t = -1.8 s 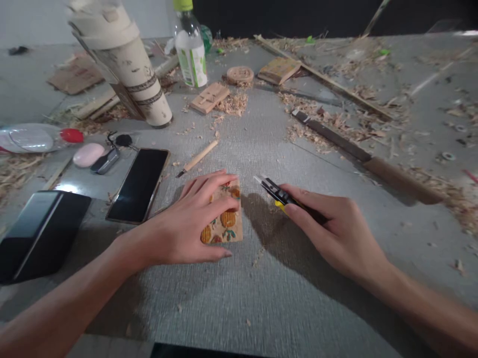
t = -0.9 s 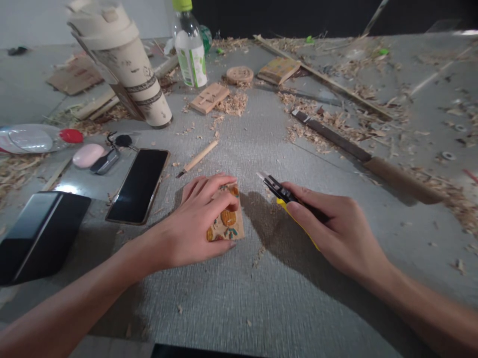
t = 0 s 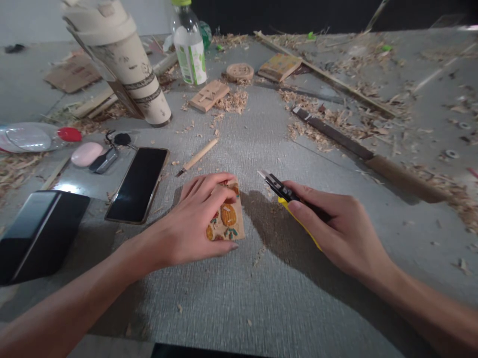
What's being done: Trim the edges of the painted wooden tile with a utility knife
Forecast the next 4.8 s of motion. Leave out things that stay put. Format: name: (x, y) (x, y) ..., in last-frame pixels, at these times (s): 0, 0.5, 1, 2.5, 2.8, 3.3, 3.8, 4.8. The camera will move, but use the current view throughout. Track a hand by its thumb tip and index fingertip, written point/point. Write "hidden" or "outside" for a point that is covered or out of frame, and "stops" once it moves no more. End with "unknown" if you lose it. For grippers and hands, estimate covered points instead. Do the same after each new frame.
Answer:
left hand: (230, 240)/(233, 208) (231, 240)/(232, 213) (230, 240)/(230, 214) (231, 239)/(231, 213) (231, 239)/(229, 214) (228, 207)/(215, 207) (219, 193)/(217, 201) (224, 241)/(231, 175)

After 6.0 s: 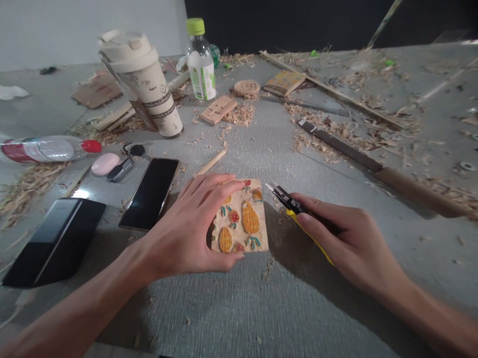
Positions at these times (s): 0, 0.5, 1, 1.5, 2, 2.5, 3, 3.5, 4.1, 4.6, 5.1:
black and yellow utility knife: (302, 212) (303, 212) (303, 212) (301, 213) (299, 227) (297, 233) (295, 232) (295, 231) (291, 238) (286, 247) (285, 248)
left hand: (238, 247)/(248, 186) (235, 243)/(244, 185) (235, 240)/(244, 185) (230, 240)/(245, 185) (228, 244)/(244, 191) (234, 245)/(244, 190) (229, 247)/(243, 191) (231, 247)/(243, 191) (234, 244)/(245, 192) stops
right hand: (296, 215)/(281, 198) (297, 215)/(280, 201) (298, 214)/(280, 202) (298, 216)/(278, 198) (296, 228)/(273, 210) (296, 236)/(273, 221) (294, 236)/(271, 221) (296, 236)/(272, 222) (292, 241)/(274, 224) (283, 251)/(274, 229) (283, 252)/(271, 233)

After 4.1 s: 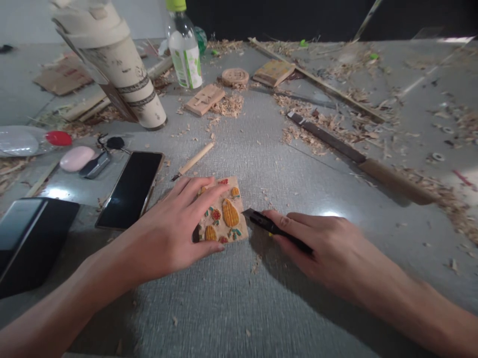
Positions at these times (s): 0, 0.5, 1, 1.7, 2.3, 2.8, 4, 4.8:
black and yellow utility knife: (279, 231) (274, 240) (273, 241) (282, 229) (283, 232) (276, 240) (288, 223) (280, 237)
right hand: (280, 234)/(263, 217) (271, 244)/(262, 223) (271, 245)/(260, 227) (282, 232)/(262, 222) (283, 236)/(263, 222) (275, 244)/(262, 229) (283, 228)/(262, 211) (277, 238)/(255, 225)

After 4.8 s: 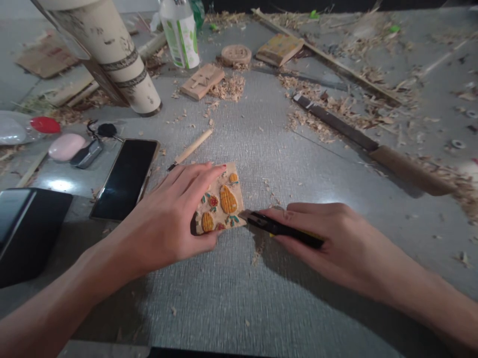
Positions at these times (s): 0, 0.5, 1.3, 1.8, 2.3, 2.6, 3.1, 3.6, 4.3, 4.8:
painted wooden tile: (219, 198) (219, 198) (218, 198) (218, 198) (219, 199) (218, 202) (218, 202) (222, 208) (221, 208) (217, 202)
black and yellow utility knife: (282, 229) (286, 210) (283, 224) (282, 224) (283, 218) (293, 210) (285, 227) (282, 214) (283, 226) (279, 220)
left hand: (217, 225)/(228, 169) (216, 225)/(227, 169) (217, 226)/(230, 169) (218, 226)/(234, 171) (217, 226)/(230, 171) (214, 229)/(234, 171) (216, 230)/(236, 171) (219, 233)/(236, 176) (220, 235)/(238, 176) (217, 230)/(229, 172)
right hand: (279, 230)/(255, 217) (301, 215)/(277, 209) (286, 230)/(283, 227) (285, 229)/(281, 227) (287, 217)/(285, 218) (294, 215)/(289, 211) (288, 228)/(281, 228) (282, 219)/(278, 214) (284, 229)/(280, 226) (282, 224)/(283, 225)

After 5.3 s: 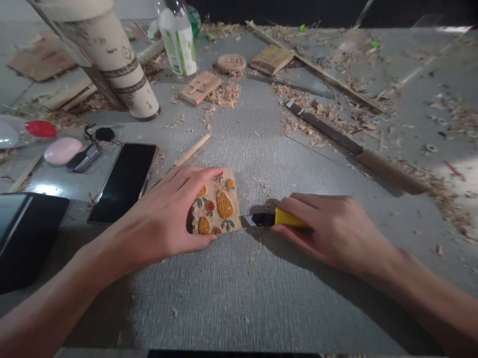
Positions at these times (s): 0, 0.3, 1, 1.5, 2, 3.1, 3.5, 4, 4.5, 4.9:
black and yellow utility knife: (282, 219) (279, 221) (283, 208) (282, 219) (272, 221) (269, 236) (270, 236) (269, 216) (258, 204) (261, 207)
left hand: (213, 228)/(225, 172) (215, 229)/(226, 173) (214, 229)/(227, 172) (217, 241)/(236, 177) (226, 240)/(236, 176) (226, 237)/(235, 177) (227, 237)/(231, 178) (226, 240)/(236, 180) stops
right hand: (276, 224)/(288, 223) (273, 208)/(283, 220) (275, 206)/(284, 206) (276, 224)/(293, 227) (263, 230)/(283, 230) (261, 236)/(277, 248) (261, 237)/(279, 248) (256, 216)/(271, 214) (249, 206)/(259, 202) (251, 202)/(266, 202)

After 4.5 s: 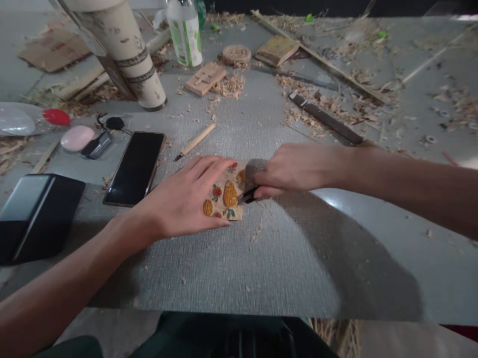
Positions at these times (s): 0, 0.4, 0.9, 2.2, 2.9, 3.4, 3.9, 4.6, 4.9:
black and yellow utility knife: (260, 191) (263, 193) (288, 200) (278, 209) (271, 207) (271, 232) (271, 203) (267, 231) (273, 219)
right hand: (251, 192)/(261, 190) (253, 187)/(268, 189) (287, 210)/(277, 193) (280, 216)/(260, 203) (280, 215)/(260, 203) (271, 239)/(257, 216) (278, 208)/(255, 199) (263, 238)/(254, 228) (272, 227)/(256, 209)

